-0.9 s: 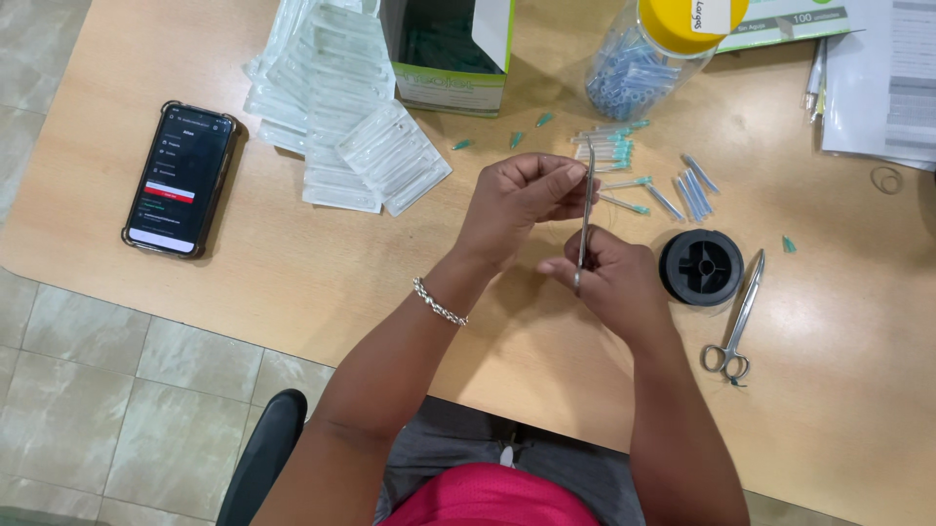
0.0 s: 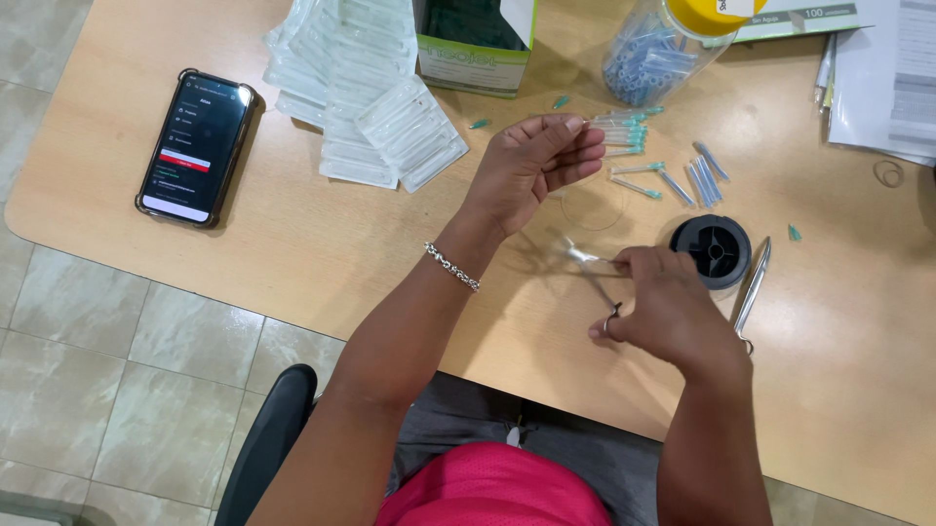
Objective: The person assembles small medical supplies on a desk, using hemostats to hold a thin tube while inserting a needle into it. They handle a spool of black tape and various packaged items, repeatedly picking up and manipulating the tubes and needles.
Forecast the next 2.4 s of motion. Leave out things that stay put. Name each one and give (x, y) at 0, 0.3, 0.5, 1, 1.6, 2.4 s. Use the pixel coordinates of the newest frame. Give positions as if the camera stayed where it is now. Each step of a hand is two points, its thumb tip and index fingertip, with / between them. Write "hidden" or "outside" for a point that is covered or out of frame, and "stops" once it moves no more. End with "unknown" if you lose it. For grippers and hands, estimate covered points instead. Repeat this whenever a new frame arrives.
steel hemostat clamp: (591, 272) (571, 282) stops
thin needle with fine thread: (588, 123) (593, 129) (599, 137) (619, 161) (619, 157) (633, 172)
left hand: (575, 120)/(586, 123) (583, 126)/(593, 130) (588, 132)/(602, 138) (608, 154)/(618, 162) (604, 155)/(613, 162) (621, 168)/(618, 163)
right hand: (597, 335)/(622, 265) (589, 342)/(603, 269) (587, 277)/(602, 239) (619, 164)/(629, 161) (736, 164)/(733, 187) (647, 170)/(657, 174)

